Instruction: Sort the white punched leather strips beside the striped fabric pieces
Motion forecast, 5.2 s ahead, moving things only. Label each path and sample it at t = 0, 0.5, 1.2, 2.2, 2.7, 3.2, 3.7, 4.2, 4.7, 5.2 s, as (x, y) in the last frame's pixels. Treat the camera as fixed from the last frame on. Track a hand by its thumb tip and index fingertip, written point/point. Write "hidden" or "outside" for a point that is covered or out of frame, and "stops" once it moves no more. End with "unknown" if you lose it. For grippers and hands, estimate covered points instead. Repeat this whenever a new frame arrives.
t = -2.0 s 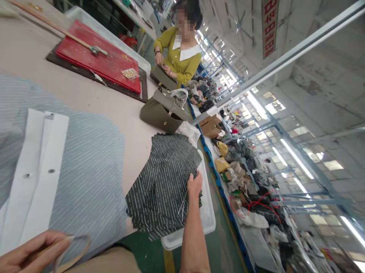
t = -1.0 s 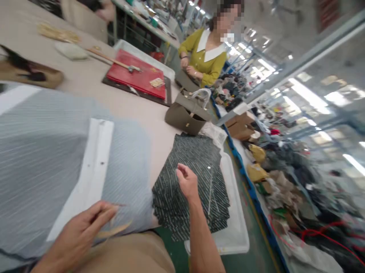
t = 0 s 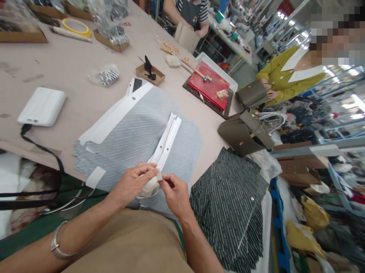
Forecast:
tan and white adhesive tape strip: (151, 187) (152, 184) (162, 173) (161, 165) (148, 181) (156, 184) (158, 177) (155, 174) (138, 172) (144, 174)
left hand: (159, 168)/(159, 175) (149, 176)/(152, 173) (134, 202)/(140, 202) (156, 171)/(158, 160) (159, 172)/(157, 178) (156, 184)/(158, 190) (155, 180)/(155, 186) (154, 176)/(156, 177) (150, 169)/(148, 175) (156, 170)/(153, 178)
right hand: (160, 180)/(157, 181) (165, 172)/(164, 171) (192, 160)/(191, 162) (169, 169)/(166, 172) (155, 182)/(152, 178) (156, 180)/(149, 178) (162, 182)/(155, 174) (160, 176)/(153, 176) (164, 157)/(163, 158) (167, 147)/(168, 149)

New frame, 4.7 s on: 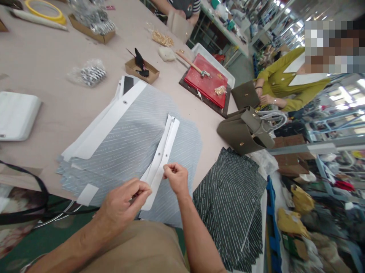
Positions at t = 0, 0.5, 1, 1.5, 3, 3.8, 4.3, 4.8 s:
tan and white adhesive tape strip: (137, 195) (143, 191) (144, 192) (111, 216) (118, 186) (129, 181) (129, 185) (130, 185)
striped fabric piece with white strip: (181, 159) (181, 159) (181, 159) (177, 175) (229, 207) stops
left hand: (150, 189)/(148, 196) (156, 185)/(153, 194) (156, 188)/(153, 195) (162, 198)/(157, 206) (153, 196)/(151, 202) (150, 194)/(149, 202) (149, 199)/(147, 208) (149, 198)/(148, 205)
right hand: (164, 169)/(163, 170) (166, 155)/(167, 157) (165, 156)/(171, 155) (172, 163)/(174, 157) (159, 194)/(155, 194) (163, 162)/(165, 161) (170, 160)/(169, 161) (167, 157)/(175, 150)

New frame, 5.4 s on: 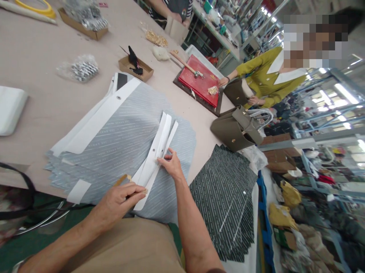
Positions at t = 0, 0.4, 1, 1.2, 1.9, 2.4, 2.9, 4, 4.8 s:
tan and white adhesive tape strip: (121, 180) (135, 182) (149, 185) (126, 178) (137, 173) (135, 170) (133, 174) (136, 184) (131, 177)
striped fabric piece with white strip: (170, 173) (202, 183) (224, 197) (224, 197) (224, 197) (224, 197) (224, 197) hidden hidden
striped fabric piece with white strip: hidden (176, 161) (176, 161) (176, 161) (176, 161) (176, 161) (170, 168) (224, 201) (220, 195)
left hand: (146, 194)/(147, 196) (157, 198)/(152, 201) (168, 209)/(151, 208) (163, 206)/(149, 207) (151, 181)/(148, 187) (146, 181)/(141, 189) (144, 186)/(134, 195) (169, 208)/(152, 208) (155, 191)/(151, 198)
right hand: (158, 159)/(167, 149) (208, 173)/(208, 166) (183, 199)/(181, 190) (165, 200)/(161, 199) (164, 168)/(162, 169) (167, 152)/(166, 153) (163, 157)/(168, 148) (234, 190)/(237, 184) (160, 192)/(155, 192)

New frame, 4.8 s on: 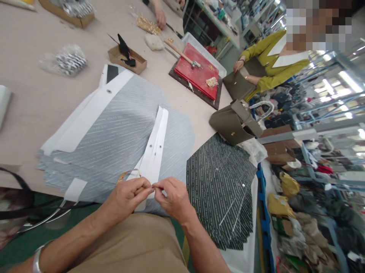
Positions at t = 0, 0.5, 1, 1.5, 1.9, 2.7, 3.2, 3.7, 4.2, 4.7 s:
striped fabric piece with white strip: (172, 155) (172, 155) (172, 155) (168, 164) (202, 170) (213, 187) (213, 187) (213, 187) (213, 187) hidden
striped fabric piece with white strip: hidden hidden hidden hidden (168, 159) (168, 159) (168, 159) (168, 159) (165, 162) (208, 181)
left hand: (151, 188)/(147, 194) (140, 185)/(136, 193) (135, 183)/(132, 192) (138, 191)/(134, 199) (150, 199)/(149, 195) (152, 199)/(145, 196) (143, 188)/(140, 196) (138, 183)/(135, 191) (140, 190)/(142, 185) (153, 195)/(146, 201)
right hand: (157, 188)/(152, 189) (162, 146)/(161, 146) (161, 146)/(168, 144) (160, 159)/(164, 146) (216, 172)/(217, 165) (156, 196)/(153, 196) (158, 156)/(157, 159) (154, 154)/(161, 151) (152, 160)/(158, 145) (225, 179)/(225, 171)

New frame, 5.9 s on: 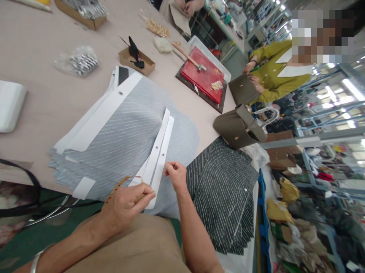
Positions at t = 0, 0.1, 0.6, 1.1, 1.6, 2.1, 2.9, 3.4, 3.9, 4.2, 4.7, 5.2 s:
tan and white adhesive tape strip: (121, 182) (127, 177) (133, 171) (137, 179) (149, 182) (151, 175) (129, 179) (136, 178) (135, 179) (138, 180) (149, 178) (149, 165)
striped fabric piece with white strip: (177, 158) (177, 158) (177, 158) (173, 166) (207, 180) (220, 192) (220, 192) (220, 192) (220, 192) (220, 192) hidden hidden
striped fabric piece with white strip: hidden hidden hidden hidden (172, 159) (172, 159) (172, 159) (172, 159) (166, 163) (172, 163) (213, 196) (218, 196)
striped fabric piece with white strip: hidden hidden hidden hidden hidden hidden hidden hidden hidden hidden (175, 175) (171, 169)
left hand: (152, 192)/(150, 198) (151, 191)/(149, 197) (145, 186)/(142, 194) (148, 194)/(148, 192) (159, 194)/(151, 201) (169, 203)/(157, 200) (149, 188)/(147, 195) (141, 182)/(140, 190) (141, 186)/(140, 193) (145, 191)/(147, 190) (158, 189)/(153, 195) (160, 176)/(151, 183)
right hand: (165, 165)/(164, 167) (167, 158)/(166, 161) (163, 154)/(168, 151) (160, 167)/(166, 152) (220, 179)/(225, 169) (182, 197)/(179, 189) (163, 160)/(161, 162) (156, 147)/(156, 147) (152, 144)/(165, 137) (174, 148)/(173, 145) (229, 178)/(229, 175) (244, 179)/(242, 179)

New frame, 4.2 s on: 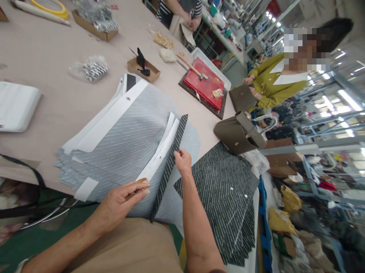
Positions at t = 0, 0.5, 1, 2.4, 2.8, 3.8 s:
tan and white adhesive tape strip: (141, 182) (152, 180) (151, 167) hidden hidden (137, 175)
striped fabric piece with white strip: (173, 167) (214, 201) (218, 202) (222, 199) stops
striped fabric piece with white strip: hidden (177, 178) (173, 172) (168, 171) (168, 172) (171, 171)
left hand: (148, 193)/(150, 192) (160, 191)/(155, 197) (162, 179)/(153, 185) (148, 180)/(147, 185) (144, 181)/(143, 186) (152, 187)/(148, 193)
right hand: (176, 152)/(175, 149) (230, 183)/(230, 181) (244, 185)/(243, 185) (163, 156)/(161, 157) (159, 156)/(162, 152) (156, 162)/(167, 150)

